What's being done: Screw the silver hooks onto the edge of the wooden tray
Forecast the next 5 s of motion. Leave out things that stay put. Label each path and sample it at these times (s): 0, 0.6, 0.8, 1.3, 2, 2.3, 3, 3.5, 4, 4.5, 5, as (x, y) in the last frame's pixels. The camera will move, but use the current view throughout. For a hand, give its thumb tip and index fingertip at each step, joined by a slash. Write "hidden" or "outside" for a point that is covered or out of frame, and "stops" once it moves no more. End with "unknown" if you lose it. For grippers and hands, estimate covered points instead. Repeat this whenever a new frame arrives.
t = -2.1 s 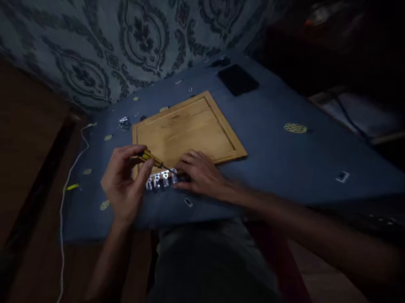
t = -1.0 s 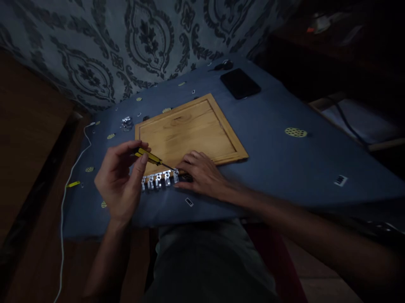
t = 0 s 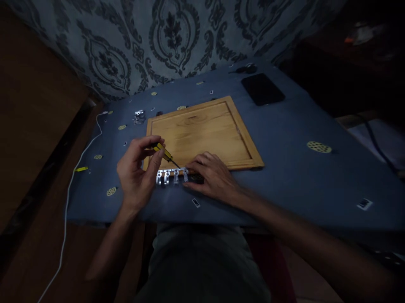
yellow and black screwdriver: (167, 155) (166, 156) (168, 156) (172, 157) (175, 158) (176, 157) (176, 158) (175, 156) (177, 157) stops
left hand: (163, 148)/(161, 140) (164, 150)/(163, 140) (165, 150)/(166, 141) (169, 152)/(170, 143) (173, 153)/(175, 143) (174, 153)/(176, 143) (178, 151)/(178, 142) (169, 150)/(167, 136) (173, 152)/(171, 141) (175, 156)/(179, 142) (179, 155)/(181, 146)

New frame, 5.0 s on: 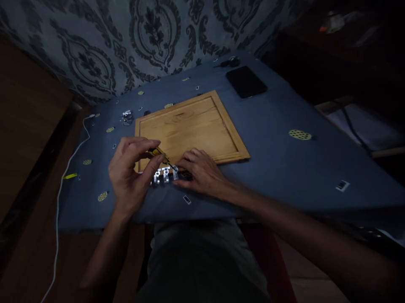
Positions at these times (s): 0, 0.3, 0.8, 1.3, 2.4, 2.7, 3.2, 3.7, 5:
yellow and black screwdriver: (163, 157) (163, 157) (163, 158) (164, 158) (155, 158) (159, 159) (161, 158) (162, 158) (149, 167)
left hand: (162, 154)/(162, 144) (159, 152)/(158, 141) (161, 152)/(160, 146) (162, 153)/(162, 145) (150, 153)/(147, 143) (154, 154)/(153, 146) (156, 154)/(156, 147) (159, 153)/(160, 147) (145, 161)/(142, 150)

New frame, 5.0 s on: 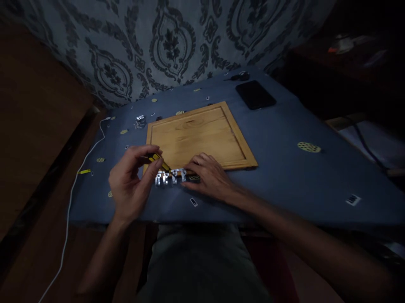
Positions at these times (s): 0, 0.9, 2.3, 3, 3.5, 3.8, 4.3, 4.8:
yellow and black screwdriver: (163, 165) (171, 148) (167, 150) (166, 150) (174, 136) (177, 145) (177, 150) (179, 151)
left hand: (161, 158)/(161, 149) (160, 132)/(157, 138) (189, 183)/(184, 173) (190, 184)/(185, 173) (190, 187)/(184, 174) (190, 187)/(183, 173) stops
right hand: (181, 183)/(184, 171) (185, 182)/(184, 171) (183, 179)/(182, 171) (168, 148)/(170, 144) (173, 130)/(177, 128) (184, 139)/(197, 133) (184, 152)/(187, 144) (185, 155)/(187, 146)

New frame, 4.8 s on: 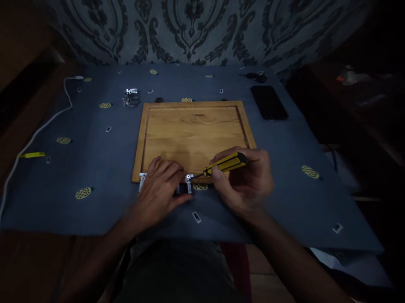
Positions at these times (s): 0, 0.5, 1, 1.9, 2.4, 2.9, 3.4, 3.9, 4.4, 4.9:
yellow and black screwdriver: (214, 169) (207, 167) (195, 174) (195, 175) (231, 171) (220, 176) (216, 177) (206, 181) (206, 173) (204, 176)
right hand: (208, 168)/(223, 161) (204, 169)/(214, 155) (208, 180)/(205, 165) (200, 180)/(201, 168) (217, 179)/(227, 164) (221, 175)/(225, 166) (216, 175)/(216, 167) (201, 189)/(193, 174) (197, 176)/(203, 169) (201, 181)/(195, 169)

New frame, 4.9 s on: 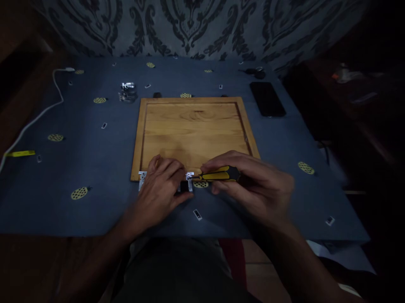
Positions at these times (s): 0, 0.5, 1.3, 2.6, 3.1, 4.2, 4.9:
yellow and black screwdriver: (211, 175) (212, 175) (226, 174) (213, 176) (213, 174) (216, 176) (212, 175)
right hand: (206, 180)/(201, 168) (205, 177)/(204, 168) (224, 171)/(228, 161) (205, 180)/(200, 169) (211, 178)/(207, 167) (213, 179)/(208, 168) (208, 178)/(202, 168)

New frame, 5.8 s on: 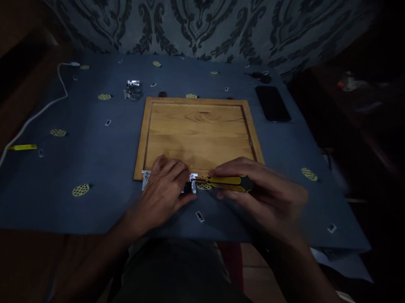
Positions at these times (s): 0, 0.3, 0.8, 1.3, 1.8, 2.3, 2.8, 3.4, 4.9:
yellow and black screwdriver: (219, 182) (218, 184) (217, 183) (246, 179) (227, 182) (222, 184) (221, 182) (220, 184) (247, 183)
right hand: (215, 188)/(211, 168) (210, 188)/(209, 176) (206, 185)/(212, 178) (255, 180)/(257, 161) (227, 182)/(224, 171) (216, 188)/(212, 174) (217, 187)/(210, 171) (217, 186)/(217, 177) (254, 185)/(257, 168)

